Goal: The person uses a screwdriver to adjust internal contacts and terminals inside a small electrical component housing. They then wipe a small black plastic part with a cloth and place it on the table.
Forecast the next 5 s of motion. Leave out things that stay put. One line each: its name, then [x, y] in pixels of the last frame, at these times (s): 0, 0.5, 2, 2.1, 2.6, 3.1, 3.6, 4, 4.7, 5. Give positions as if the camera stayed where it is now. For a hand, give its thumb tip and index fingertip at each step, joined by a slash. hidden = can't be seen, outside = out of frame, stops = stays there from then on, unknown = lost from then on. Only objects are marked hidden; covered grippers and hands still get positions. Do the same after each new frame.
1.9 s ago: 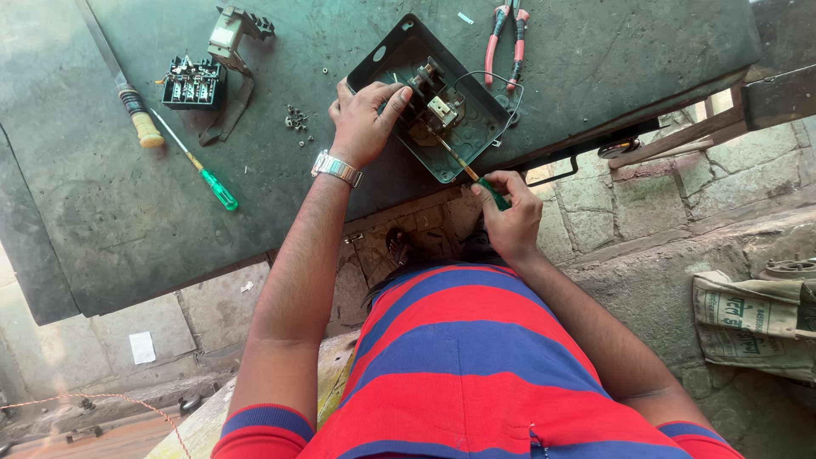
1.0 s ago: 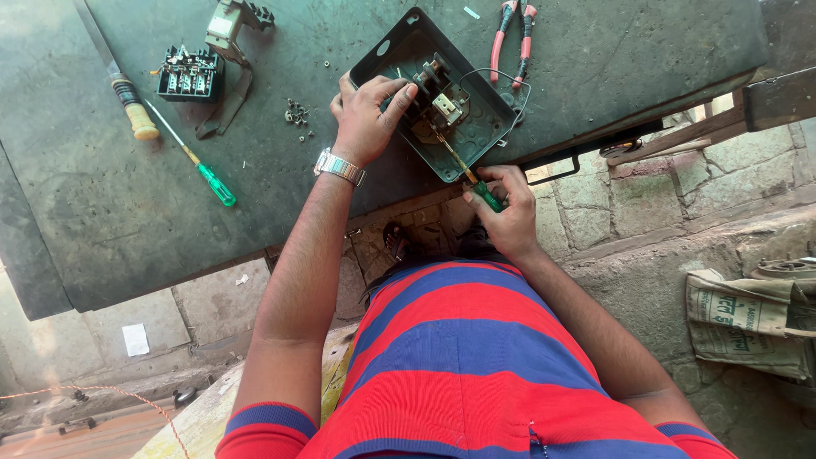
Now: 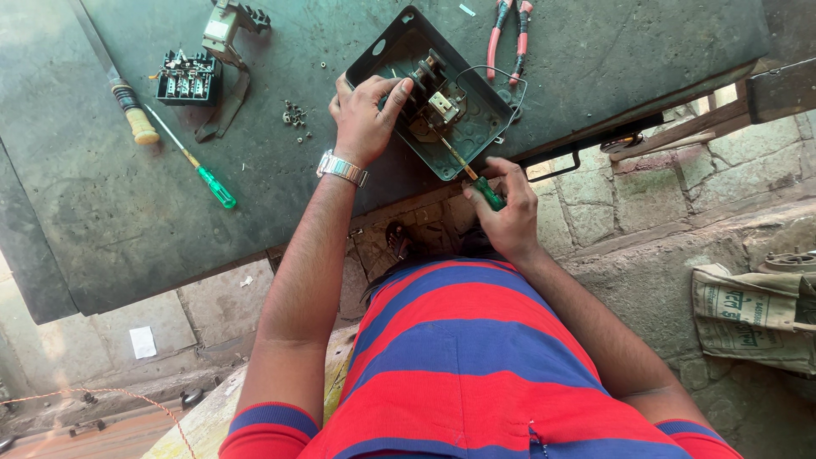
left hand: [408, 86]/[405, 88] [407, 88]/[404, 91] [406, 89]/[404, 89] [408, 91]/[406, 89] [406, 91]/[404, 88] [407, 89]/[405, 88] [413, 119]/[397, 92] [414, 115]/[400, 90] [412, 109]/[394, 94] [410, 109]/[394, 91]
right hand: [470, 191]/[490, 164] [472, 190]/[487, 172] [473, 189]/[477, 180] [473, 190]/[477, 180] [475, 185]/[475, 175] [470, 190]/[472, 177] [471, 191]/[475, 178] [473, 188]/[476, 174] stops

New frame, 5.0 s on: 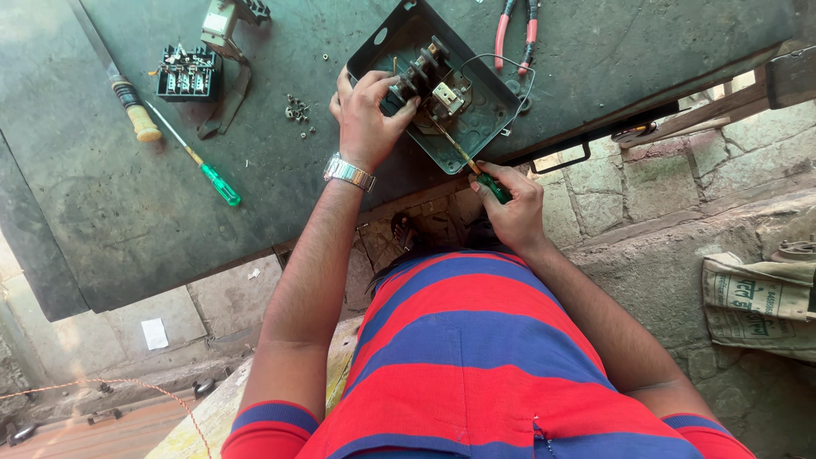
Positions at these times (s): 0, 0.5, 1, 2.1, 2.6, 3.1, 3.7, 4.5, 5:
right hand: [474, 185]/[479, 164] [475, 185]/[478, 165] [479, 182]/[475, 168] [474, 184]/[486, 171] [475, 180]/[479, 168] [476, 183]/[477, 167] [471, 181]/[474, 167] [479, 178]/[487, 163] [492, 175]/[488, 172]

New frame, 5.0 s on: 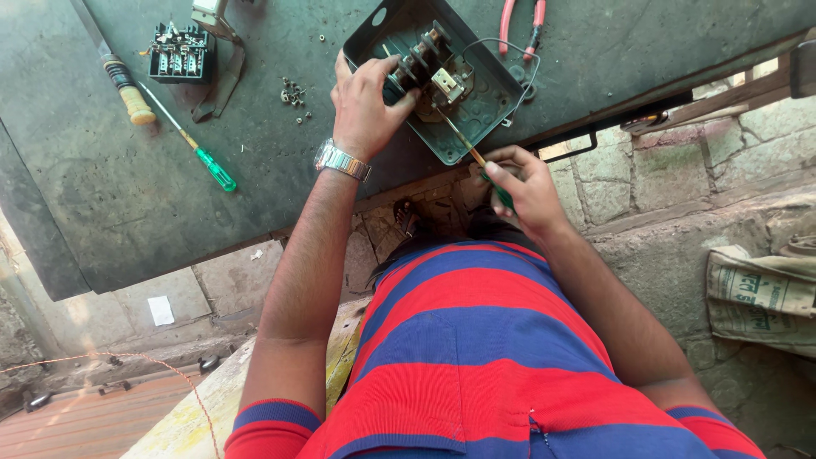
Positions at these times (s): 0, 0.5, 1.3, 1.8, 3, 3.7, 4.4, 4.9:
green-handled screwdriver with stained yellow shaft: [476, 154] [607, 183] [635, 41] [614, 16] outside outside outside outside
short cream wire piece: [386, 51] [359, 43] [336, 72] stops
left hand: [413, 97]/[397, 63] [398, 117]/[370, 49] [334, 62]/[313, 21] [319, 28]/[313, 24] [412, 21]/[412, 12] [402, 18]/[407, 5] [410, 43]/[419, 35] [389, 13]/outside
right hand: [491, 167]/[487, 163] [628, 197]/[620, 189] [647, 82]/[657, 75] [621, 61]/[635, 51] [620, 49]/[640, 40] [629, 46]/[648, 38] [632, 36]/[653, 26] [637, 36]/[657, 25]

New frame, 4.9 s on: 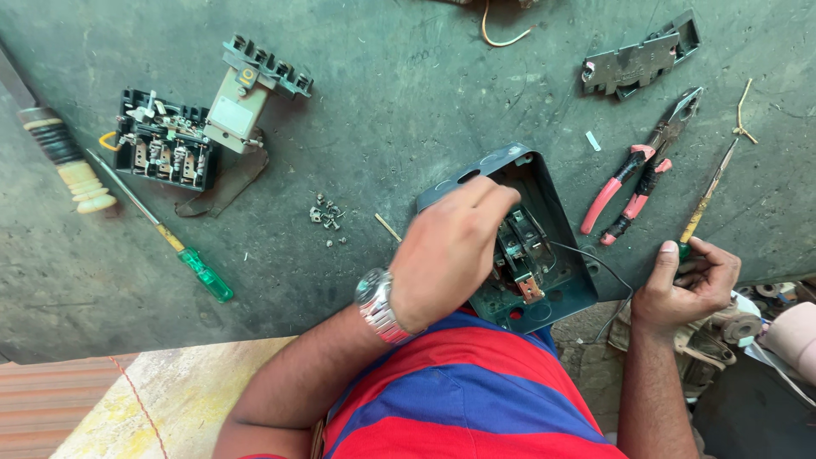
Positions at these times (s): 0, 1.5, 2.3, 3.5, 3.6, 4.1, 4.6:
dark metal switch housing with terminals: [510, 240] [582, 322] [583, 287] [589, 252] [550, 256] [520, 259] [503, 268]
left hand: [491, 227]/[513, 203] [472, 248]/[469, 242] [479, 261]/[476, 260] [468, 266]/[470, 260] [481, 258]/[500, 248] [510, 230]/[511, 225] [500, 240]/[508, 217]
right hand: [667, 248]/[686, 248] [763, 382]/[767, 367] [722, 335]/[733, 326] [675, 303]/[685, 299] [644, 297]/[658, 290] [608, 311]/[624, 287] [529, 319]/[581, 277]

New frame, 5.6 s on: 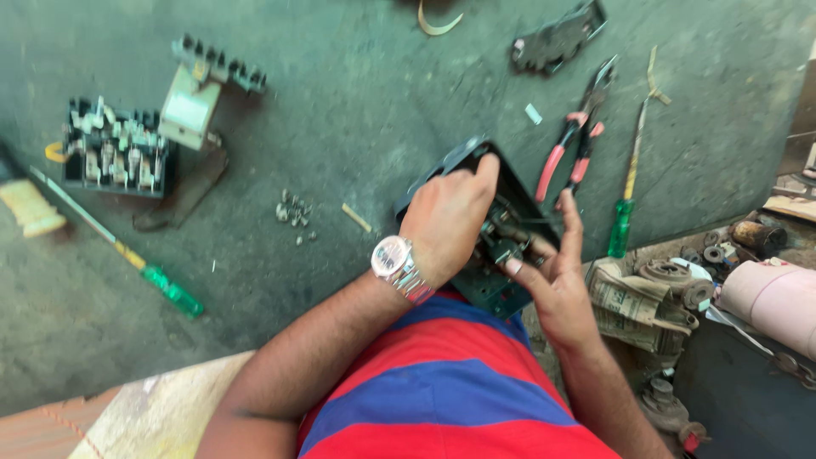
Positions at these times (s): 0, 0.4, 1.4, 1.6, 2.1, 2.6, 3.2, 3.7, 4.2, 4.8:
dark metal switch housing with terminals: [485, 229] [484, 235] [496, 216] [492, 213] [487, 216] [482, 215] [480, 214] [480, 210] stops
short cream wire piece: [357, 218] [357, 218] [357, 218] [357, 218] [357, 218] [357, 218] [357, 218] [357, 218] [357, 218] [377, 208]
left hand: [474, 201]/[480, 178] [472, 199]/[481, 174] [484, 198]/[492, 175] [486, 197]/[491, 173] [481, 201]/[485, 177] [481, 205]/[485, 180] [485, 204]/[488, 184] [469, 209]/[483, 185] [468, 216]/[484, 181] [371, 208]/[378, 183]
right hand: [511, 265]/[566, 192] [511, 271]/[563, 196] [552, 280]/[585, 217] [528, 250]/[547, 194] [513, 252]/[513, 214] [509, 251]/[507, 215] unknown

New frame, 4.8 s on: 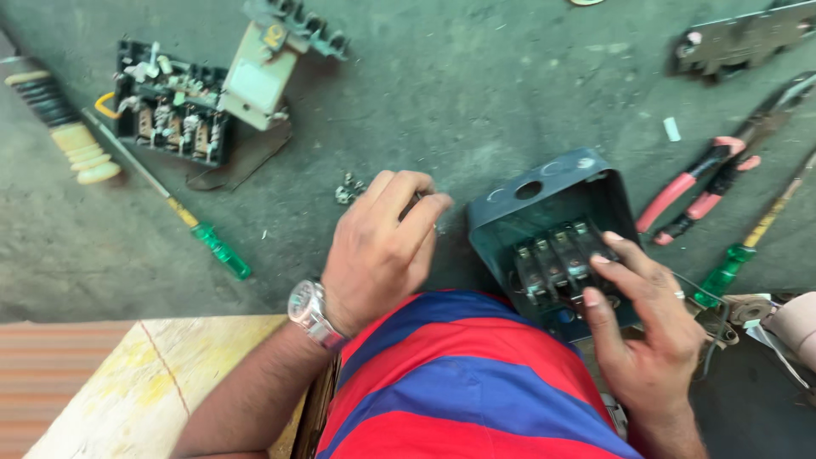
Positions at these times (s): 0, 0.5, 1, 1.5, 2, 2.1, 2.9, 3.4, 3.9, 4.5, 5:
dark metal switch housing with terminals: [556, 245] [554, 241] [562, 243] [557, 240] [564, 242] [569, 243] [631, 271] [602, 316] [572, 344] [530, 302] [532, 295]
short cream wire piece: [436, 226] [457, 227] [489, 221] [524, 214] [561, 207] [530, 181] [620, 288] [596, 341] [495, 284] [441, 290] [491, 351]
left hand: [429, 229]/[443, 205] [436, 245]/[443, 221] [555, 258]/[559, 220] [570, 258]/[593, 202] [541, 236]/[539, 221] [524, 221]/[522, 207] [570, 337]/[588, 310] [571, 364]/[606, 367] [509, 301]/[504, 299] [468, 304]/[452, 296] [507, 365]/[502, 371]
right hand: [588, 287]/[600, 258] [590, 286]/[602, 258] [592, 292]/[605, 267] [589, 293]/[602, 270] [593, 293]/[607, 272] [596, 293]/[609, 274] [617, 309]/[644, 307] [602, 319]/[627, 316] [647, 361]/[657, 353] [578, 315]/[580, 314] [563, 288]/[567, 277]

